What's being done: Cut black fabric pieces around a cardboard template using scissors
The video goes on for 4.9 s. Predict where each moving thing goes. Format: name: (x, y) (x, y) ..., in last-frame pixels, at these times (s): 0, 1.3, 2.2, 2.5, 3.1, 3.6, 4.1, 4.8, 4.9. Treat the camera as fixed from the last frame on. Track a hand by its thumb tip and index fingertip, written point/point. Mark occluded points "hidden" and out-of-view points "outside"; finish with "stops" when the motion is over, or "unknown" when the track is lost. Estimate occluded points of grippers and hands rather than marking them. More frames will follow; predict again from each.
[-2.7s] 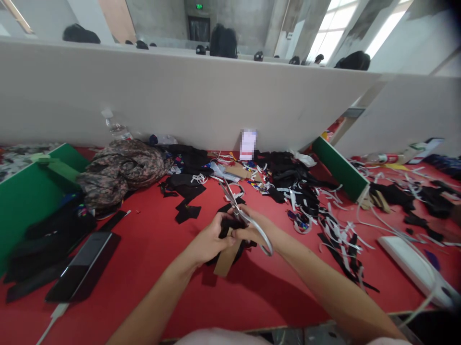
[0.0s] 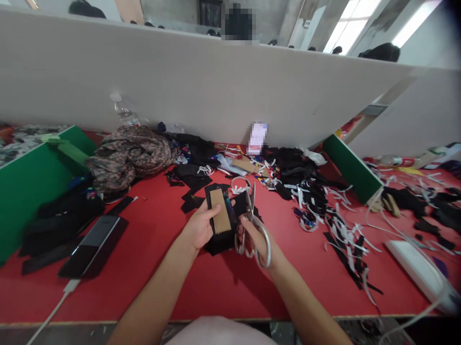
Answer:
large silver scissors: (251, 218) (240, 230) (239, 229) (237, 230) (253, 217) (253, 217) (242, 224) (241, 231) (241, 231)
brown cardboard template: (220, 211) (219, 218) (220, 218) (219, 217) (223, 215) (227, 220) (222, 218) stops
left hand: (222, 205)/(223, 193) (223, 213)/(224, 202) (223, 214)/(223, 201) (222, 212)/(222, 201) (225, 209)/(226, 198) (228, 211)/(229, 202) stops
right hand: (243, 217)/(240, 220) (242, 227)/(233, 238) (239, 229)/(233, 242) (239, 229)/(233, 243) (236, 227)/(242, 218) (237, 226)/(242, 217) (243, 225)/(233, 231) (244, 226)/(226, 233) unknown

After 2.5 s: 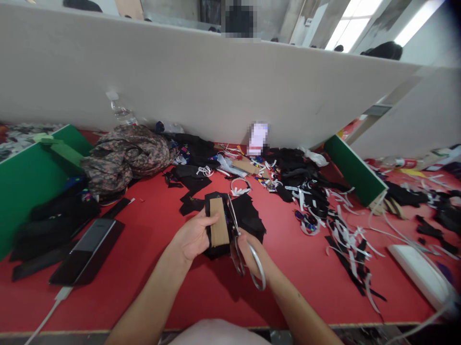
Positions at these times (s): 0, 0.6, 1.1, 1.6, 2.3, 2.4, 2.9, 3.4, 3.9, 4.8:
large silver scissors: (237, 235) (254, 221) (253, 222) (241, 229) (240, 236) (240, 236) (240, 237) stops
right hand: (239, 235)/(232, 249) (236, 232)/(242, 222) (236, 231)/(242, 221) (242, 230)/(232, 236) (244, 232)/(226, 238) unknown

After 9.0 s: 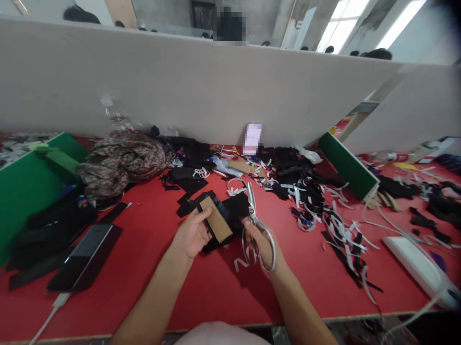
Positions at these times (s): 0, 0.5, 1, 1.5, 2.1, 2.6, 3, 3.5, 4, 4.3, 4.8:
large silver scissors: (254, 220) (253, 222) (248, 225) (246, 225) (274, 213) (282, 223) stops
brown cardboard template: (215, 218) (223, 225) (225, 222) (219, 221) (180, 202) (145, 199) (187, 209) (217, 215) (222, 235) (222, 235) (215, 225)
small black fabric piece with teal print: (220, 213) (229, 220) (232, 218) (227, 217) (186, 197) (156, 193) (196, 204) (197, 216) (199, 238) (206, 244) (186, 208)
large black fabric piece: (236, 211) (236, 211) (236, 211) (236, 211) (236, 211) (237, 212) (262, 193) stops
thin white tape roll: (236, 186) (236, 186) (236, 186) (236, 186) (236, 186) (236, 186) (236, 186) (236, 186) (236, 183) (237, 166) (240, 215)
left hand: (214, 211)/(212, 202) (222, 214)/(221, 206) (216, 209)/(222, 203) (217, 213)/(218, 205) (174, 199)/(175, 187) (140, 196)/(137, 186) (187, 203)/(188, 192) (191, 206)/(192, 201) (208, 219)/(213, 215) (217, 224)/(223, 223) (191, 209)/(192, 206)
right hand: (247, 221)/(243, 224) (242, 226)/(239, 220) (234, 231)/(234, 223) (237, 227)/(237, 223) (278, 218)/(281, 212) (227, 222)/(228, 220) (227, 211)/(228, 204) (217, 230)/(221, 220) (232, 185)/(234, 185) (242, 169)/(240, 171) (226, 221)/(226, 214)

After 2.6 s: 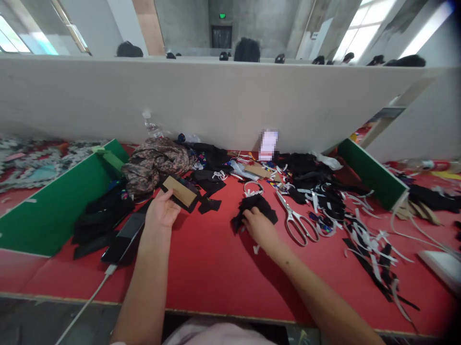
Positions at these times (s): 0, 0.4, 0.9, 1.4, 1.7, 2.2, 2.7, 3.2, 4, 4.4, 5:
brown cardboard template: (179, 191) (213, 201) (237, 211) (242, 229) (242, 229) (236, 219) (249, 196) (243, 219) (246, 216) (250, 214) (249, 213)
small black fabric piece with teal print: (186, 188) (219, 199) (218, 212) (222, 229) (227, 235) (211, 201) (229, 230) (223, 232) stops
large black fabric piece: (255, 209) (280, 193) stops
thin white tape roll: (253, 189) (253, 189) (253, 189) (253, 184) (255, 167) (258, 212) (272, 198) (259, 210) (252, 209) (254, 207) (248, 219)
left hand: (173, 189)/(172, 181) (211, 198)/(212, 189) (212, 202)/(213, 198) (229, 214)/(232, 211) (236, 219)/(241, 219) (214, 204)/(215, 201) (241, 247)/(248, 243) (238, 225)/(240, 210) (243, 216)/(246, 204) (242, 206)/(243, 209) (242, 214)/(244, 221)
right hand: (245, 220)/(245, 219) (246, 207)/(246, 201) (236, 225)/(239, 216) (249, 186)/(251, 187) (260, 170)/(257, 173) (245, 217)/(244, 211) (256, 207)/(256, 199) (250, 226)/(246, 212) (261, 213)/(260, 199) (264, 213)/(264, 209) (248, 221)/(248, 227)

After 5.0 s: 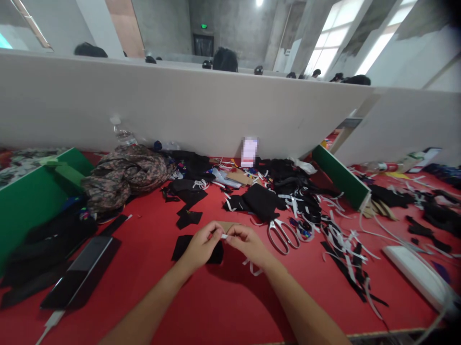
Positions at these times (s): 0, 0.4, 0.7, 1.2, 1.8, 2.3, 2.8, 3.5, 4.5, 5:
thin white tape roll: (227, 236) (226, 232) (221, 228) (227, 220) (253, 209) (230, 219) (241, 217) hidden hidden hidden
left hand: (221, 229)/(223, 237) (212, 221)/(213, 229) (209, 219)/(211, 224) (214, 225)/(214, 224) (215, 224)/(216, 217) (209, 220)/(214, 212) (210, 220)/(212, 222) (212, 224)/(212, 227) (210, 226)/(209, 231) (210, 226)/(209, 231)
right hand: (227, 237)/(228, 243) (241, 234)/(230, 239) (233, 230)/(232, 235) (227, 233)/(223, 233) (249, 220)/(238, 215) (234, 230)/(230, 228) (241, 224)/(236, 221) (238, 224)/(236, 227) stops

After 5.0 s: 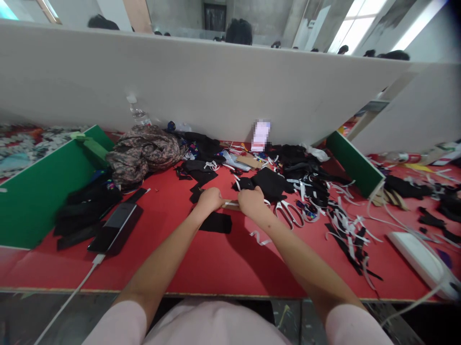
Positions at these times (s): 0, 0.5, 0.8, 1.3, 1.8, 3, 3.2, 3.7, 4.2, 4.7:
brown cardboard template: (230, 205) (229, 204) (233, 205) (238, 206) (239, 206) (246, 200) (246, 198) (240, 198) (234, 198) (226, 195)
thin white tape roll: hidden (265, 202) (265, 202) (265, 202) (265, 202) (260, 212) (259, 206) (256, 192) (254, 190) (248, 200)
left hand: (221, 202)/(219, 206) (216, 196)/(213, 198) (231, 201)/(232, 201) (233, 203)/(231, 203) (231, 203)/(232, 200) (245, 201)/(243, 198) (245, 201)/(247, 200) (241, 202)/(240, 206) (232, 195)/(233, 197) (229, 183)/(230, 182)
right hand: (244, 200)/(242, 203) (244, 200)/(242, 203) (239, 200)/(241, 202) (246, 201)/(250, 199) (245, 203)/(248, 199) (254, 199)/(253, 195) (255, 197)/(254, 196) (252, 197)/(247, 198) (259, 198)/(260, 201) (242, 207)/(241, 209)

